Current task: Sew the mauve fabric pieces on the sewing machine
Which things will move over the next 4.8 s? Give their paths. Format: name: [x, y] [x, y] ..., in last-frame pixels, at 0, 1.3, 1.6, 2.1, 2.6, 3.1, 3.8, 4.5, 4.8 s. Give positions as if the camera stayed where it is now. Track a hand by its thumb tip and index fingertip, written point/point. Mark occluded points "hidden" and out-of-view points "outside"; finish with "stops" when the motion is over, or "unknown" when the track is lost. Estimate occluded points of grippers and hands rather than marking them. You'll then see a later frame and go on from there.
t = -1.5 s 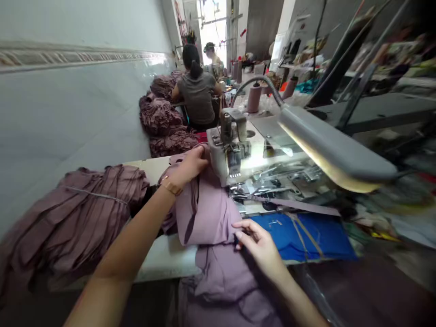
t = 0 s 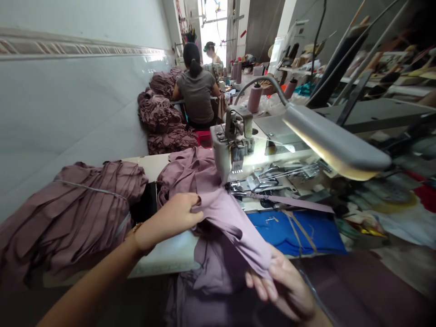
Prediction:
mauve fabric piece: [221, 213] [194, 182] [187, 180] [180, 189] stops
mauve fabric piece: hidden [225, 272] [225, 272] [228, 283] [234, 272] [232, 263] [228, 254] [226, 265] [220, 253]
left hand: [199, 211]/[198, 215] [221, 206]/[229, 199] [213, 189]/[219, 182] [225, 236]/[227, 223] [226, 221]/[236, 211] [224, 216]/[238, 207] [249, 286]/[243, 315] [214, 283]/[214, 257] [221, 270]/[225, 271]
right hand: [262, 259]/[247, 255] [236, 213]/[228, 206] [235, 215]/[228, 212] [231, 235]/[231, 242] [235, 201]/[234, 206] [253, 258]/[252, 259] [248, 238]/[242, 230] unknown

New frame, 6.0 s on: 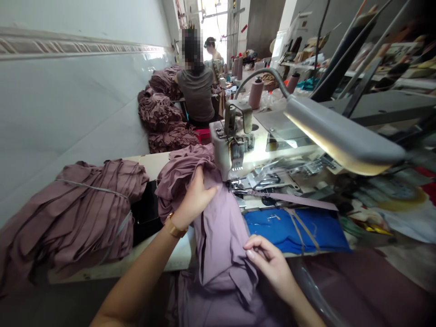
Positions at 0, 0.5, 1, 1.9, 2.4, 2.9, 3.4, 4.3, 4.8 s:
mauve fabric piece: [221, 227] [217, 204] [212, 189] [194, 168] [200, 202] [219, 248] [223, 247] [204, 235] [211, 239]
right hand: [248, 249]/[247, 250] [243, 230]/[241, 230] [237, 228]/[233, 227] [236, 209]/[231, 198] [216, 228]/[216, 231] [237, 218]/[239, 220] [239, 221]/[238, 210] [259, 270]/[236, 252] [238, 265]/[227, 258]

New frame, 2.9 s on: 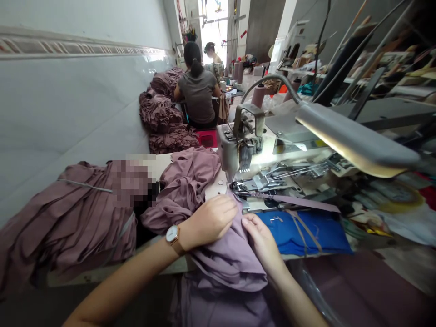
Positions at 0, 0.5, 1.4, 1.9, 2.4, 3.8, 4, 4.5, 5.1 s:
mauve fabric piece: [225, 250] [229, 249] [209, 237] [218, 245] [240, 281] [228, 243] [225, 236] [217, 217] [214, 239]
left hand: [233, 217]/[239, 214] [230, 209]/[240, 200] [161, 222]/[159, 225] [206, 246]/[205, 261] unknown
right hand: [242, 219]/[243, 222] [243, 223]/[242, 212] [268, 271]/[243, 254] [247, 267]/[233, 259] outside [255, 248]/[249, 246] [250, 242]/[247, 237] [241, 224]/[238, 221] [228, 307]/[216, 294]

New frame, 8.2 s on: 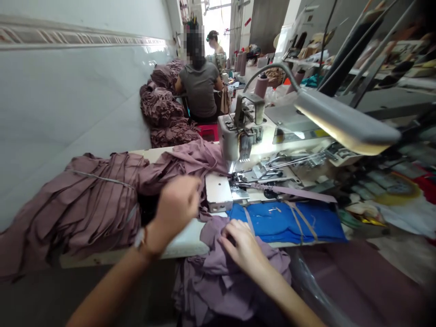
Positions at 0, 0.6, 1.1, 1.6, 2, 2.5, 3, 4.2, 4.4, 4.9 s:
mauve fabric piece: [225, 254] [227, 243] [234, 243] [232, 244] [230, 246] [236, 246] [233, 241] [235, 238] [229, 234] [228, 221]
left hand: [189, 187]/[197, 180] [223, 190]/[228, 192] [229, 206]/[243, 196] [228, 199]/[238, 191] [230, 203]/[243, 195] [229, 202]/[240, 192] [226, 185]/[234, 181] [220, 224]/[217, 238] [218, 204]/[214, 215] [222, 185]/[215, 177]
right hand: [223, 236]/[224, 241] [241, 203]/[242, 209] [248, 236]/[244, 234] [241, 208]/[240, 209] [236, 218]/[237, 193] [253, 242]/[249, 236] [251, 226]/[250, 225] unknown

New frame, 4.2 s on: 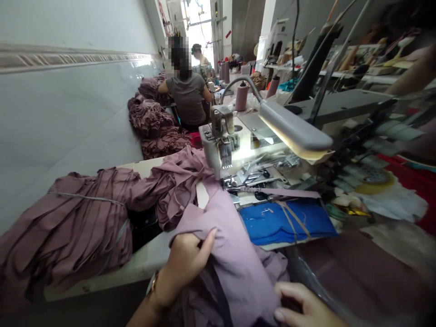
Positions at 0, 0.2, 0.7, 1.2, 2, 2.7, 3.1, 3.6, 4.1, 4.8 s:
mauve fabric piece: [228, 245] [223, 242] [221, 229] [215, 208] [214, 220] [207, 195] [197, 183] [181, 186] [197, 207] [215, 238]
left hand: [212, 233]/[211, 247] [209, 212]/[206, 224] [212, 192]/[205, 185] [203, 156]/[203, 158] [187, 200]/[186, 210] [189, 163]/[189, 169] [185, 143]/[185, 148] [153, 182]/[149, 171] [209, 217]/[222, 209] [217, 200]/[225, 192]

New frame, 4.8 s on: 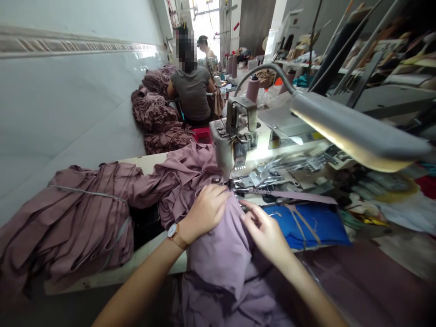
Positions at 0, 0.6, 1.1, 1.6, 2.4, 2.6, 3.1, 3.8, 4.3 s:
mauve fabric piece: [221, 241] [217, 223] [226, 257] [230, 251] [225, 235] [222, 225] [215, 205] [213, 197] [211, 211]
left hand: [225, 201]/[233, 192] [219, 249]/[226, 272] [217, 233]/[222, 223] [214, 244]/[215, 252] [216, 203]/[213, 190] [209, 188]/[207, 174] [209, 159]/[210, 142] [202, 194]/[203, 197] [199, 208]/[199, 217]
right hand: [244, 214]/[240, 202] [238, 239]/[231, 237] outside [263, 311]/[249, 291] [253, 269]/[252, 272] [248, 253]/[252, 263] [239, 222]/[240, 227] [239, 224]/[232, 223] [224, 267]/[214, 268]

